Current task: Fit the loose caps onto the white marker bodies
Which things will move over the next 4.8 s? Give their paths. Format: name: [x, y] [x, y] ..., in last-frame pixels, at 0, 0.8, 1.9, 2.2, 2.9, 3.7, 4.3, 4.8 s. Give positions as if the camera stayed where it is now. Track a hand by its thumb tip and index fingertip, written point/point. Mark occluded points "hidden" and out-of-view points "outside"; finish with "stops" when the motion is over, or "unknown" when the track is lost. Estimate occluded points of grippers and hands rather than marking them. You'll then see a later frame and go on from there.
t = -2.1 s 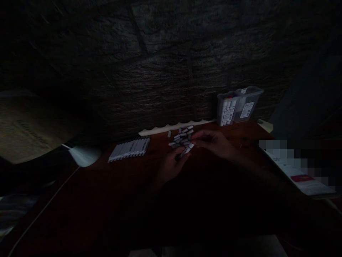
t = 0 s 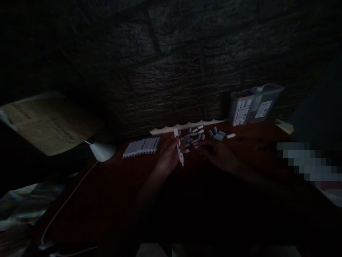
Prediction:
white cap with yellow end: [176, 133] [174, 135] [175, 135] [174, 134] [167, 141] [168, 135] [167, 138] [164, 137]
left hand: [181, 138]/[178, 138] [178, 134]/[180, 138] [173, 132]/[182, 137] [177, 135]/[179, 137] [154, 132]/[171, 151] [173, 135]/[178, 138] [177, 134]/[177, 138] [170, 135]/[173, 136]
right hand: [199, 149]/[195, 146] [208, 141]/[206, 144] [210, 149]/[209, 150] [209, 150]/[207, 149] [207, 145]/[206, 145] [208, 143]/[206, 142] [202, 145]/[197, 147] [198, 156]/[197, 149]

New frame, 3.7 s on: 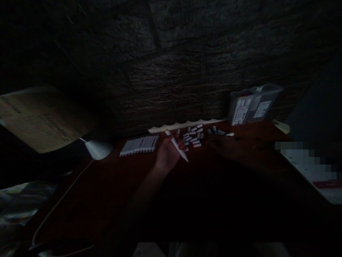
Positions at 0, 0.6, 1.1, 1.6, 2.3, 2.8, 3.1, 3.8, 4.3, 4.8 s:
white marker body: [178, 149] [181, 148] [177, 144] [179, 144] [183, 144] [188, 146] [188, 148] [199, 149] [201, 139] [198, 146]
white cap with yellow end: [168, 133] [167, 136] [163, 136] [163, 136] [169, 135] [176, 139] [177, 142] [187, 143] [188, 132] [184, 146]
white cap with yellow end: hidden hidden [201, 147] [198, 153] [194, 151] [198, 152] [200, 153] hidden hidden [210, 146]
left hand: [173, 133]/[178, 137] [176, 133]/[177, 137] [170, 134]/[173, 134] [171, 133]/[173, 133] [181, 135]/[183, 133] [188, 138]/[190, 140] [176, 134]/[181, 134] [164, 131]/[175, 132] [176, 135]/[184, 137] [188, 142]/[188, 142]
right hand: [208, 142]/[206, 141] [202, 144]/[197, 145] [198, 155]/[197, 148] [197, 160]/[194, 150] [194, 158]/[190, 155] [195, 155]/[191, 154] [196, 155]/[191, 153] [198, 149]/[194, 149] [200, 143]/[199, 147] [204, 137]/[202, 138]

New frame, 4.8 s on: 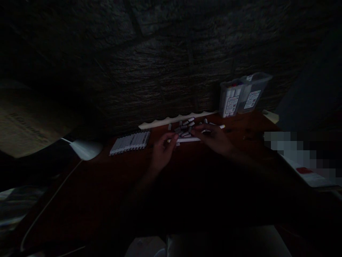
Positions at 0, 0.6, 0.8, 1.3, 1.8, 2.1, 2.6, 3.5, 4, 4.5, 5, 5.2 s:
white marker body: [187, 140] [183, 143] [183, 140] [186, 142] [181, 141] [184, 140] [186, 144] [200, 128] [202, 140] [199, 140] [198, 137] [201, 139]
white cap with yellow end: [173, 141] [176, 149] [176, 147] [177, 148] [174, 146] [175, 146] [177, 149] [191, 141] [201, 154] [200, 152] [205, 153] [207, 153]
white cap with yellow end: [199, 139] [191, 137] [191, 134] [194, 137] [189, 136] [193, 134] [194, 140] [210, 115] [201, 124] [198, 125] [191, 131] [196, 132]
left hand: [176, 136]/[177, 137] [186, 146]/[188, 141] [185, 145]/[187, 140] [186, 146]/[187, 139] [185, 144]/[185, 138] [185, 144]/[185, 139] [187, 147]/[187, 142] [188, 146]/[186, 139] [189, 147]/[187, 139] [190, 148]/[188, 140] [190, 149]/[190, 143] [191, 150]/[191, 142]
right hand: [192, 131]/[191, 132] [190, 133]/[189, 128] [192, 128]/[194, 130] [190, 130]/[194, 135] [192, 133]/[192, 134] [192, 130]/[197, 138] [191, 132]/[199, 144] [199, 121]/[203, 127] [194, 131]/[197, 133] [192, 133]/[194, 135] [189, 137]/[186, 142] [194, 128]/[197, 146]

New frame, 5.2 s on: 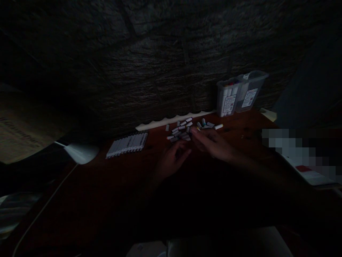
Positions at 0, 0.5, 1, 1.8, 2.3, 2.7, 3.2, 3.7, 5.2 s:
white marker body: [199, 140] [209, 144] [208, 141] [204, 143] [208, 143] [209, 144] [205, 142] [203, 137] [202, 139]
white cap with yellow end: [206, 155] [211, 155] [214, 154] [211, 157] [211, 156] [210, 156] [211, 155] hidden hidden
white cap with yellow end: [194, 133] [207, 134] [202, 130] [198, 133] [205, 134] [208, 136] [200, 133] [198, 128] [198, 133]
left hand: [189, 152]/[189, 144] [190, 152]/[190, 145] [191, 152]/[190, 144] [191, 152]/[191, 146] [192, 153]/[192, 151] [192, 153]/[192, 153] [192, 154]/[193, 153] [191, 154]/[193, 153] [193, 156]/[194, 156]
right hand: [192, 129]/[196, 148] [200, 122]/[205, 142] [199, 119]/[199, 138] [197, 121]/[189, 137] [202, 118]/[194, 141] [202, 123]/[197, 137] [200, 121]/[193, 138] [190, 129]/[189, 138] [197, 121]/[193, 138]

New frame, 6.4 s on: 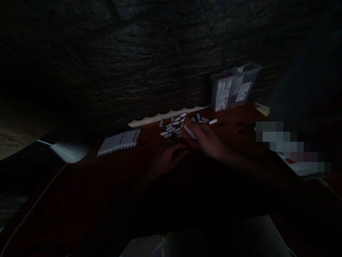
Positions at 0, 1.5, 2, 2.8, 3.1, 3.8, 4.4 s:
white marker body: [194, 137] [197, 145] [197, 143] [199, 144] [198, 142] [193, 145] [195, 147]
white cap with yellow end: [188, 130] [192, 134] [193, 133] [198, 134] [196, 132] [187, 135] [187, 129]
right hand: [186, 119]/[185, 138] [185, 120]/[188, 139] [188, 118]/[188, 142] [193, 120]/[193, 136] [192, 116]/[191, 135] [184, 123]/[179, 137] [180, 129]/[185, 145]

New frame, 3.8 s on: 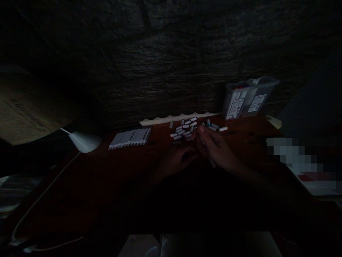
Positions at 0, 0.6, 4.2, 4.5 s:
white cap with yellow end: [201, 138] [201, 132] hidden [192, 143]
right hand: [200, 126]/[192, 139] [196, 131]/[198, 147] [186, 148]/[188, 159] [186, 146]/[186, 155]

